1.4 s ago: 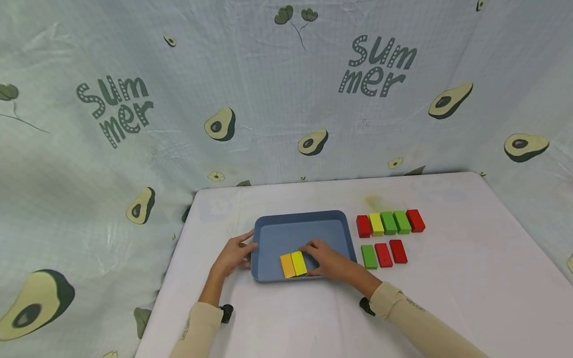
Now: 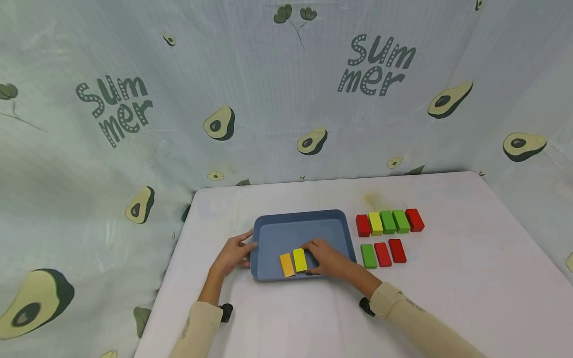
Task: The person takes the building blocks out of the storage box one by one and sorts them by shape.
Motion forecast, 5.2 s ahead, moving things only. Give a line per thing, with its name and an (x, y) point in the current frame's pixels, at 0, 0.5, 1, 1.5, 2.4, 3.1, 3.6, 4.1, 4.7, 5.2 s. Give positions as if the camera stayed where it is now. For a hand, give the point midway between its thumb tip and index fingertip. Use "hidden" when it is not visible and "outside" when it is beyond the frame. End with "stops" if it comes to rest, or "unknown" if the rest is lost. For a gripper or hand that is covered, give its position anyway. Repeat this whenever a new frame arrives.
yellow building block: (301, 260) (306, 255) (346, 246) (378, 244) (413, 250) stops
right hand: (299, 260) (304, 256) (345, 248) (379, 247) (413, 253) (409, 252) (401, 238) (364, 236) (323, 244) (304, 248)

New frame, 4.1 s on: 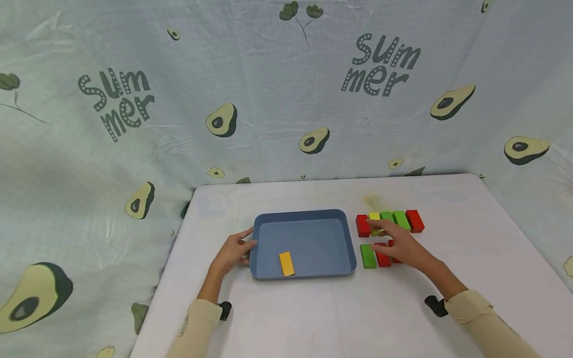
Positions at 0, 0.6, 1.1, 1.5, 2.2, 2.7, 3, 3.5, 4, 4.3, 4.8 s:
orange building block: (286, 264) (286, 264) (286, 264) (286, 264) (286, 264) (287, 264) (288, 262) (297, 256) (304, 252) (313, 245) (329, 239)
right hand: (365, 236) (324, 243) (305, 247) (294, 256) (287, 261) (285, 263) (285, 263) (294, 255) (302, 252) (311, 246) (327, 239)

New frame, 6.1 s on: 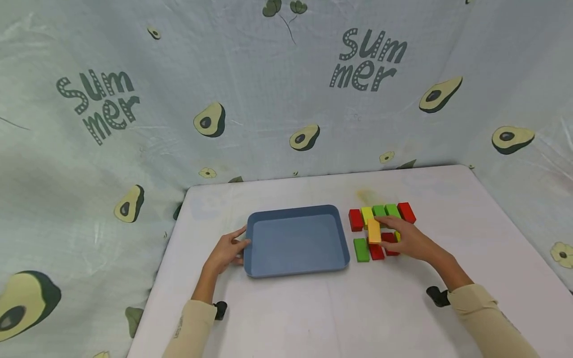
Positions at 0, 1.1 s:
orange building block: (374, 232) (420, 236)
right hand: (373, 233) (419, 236)

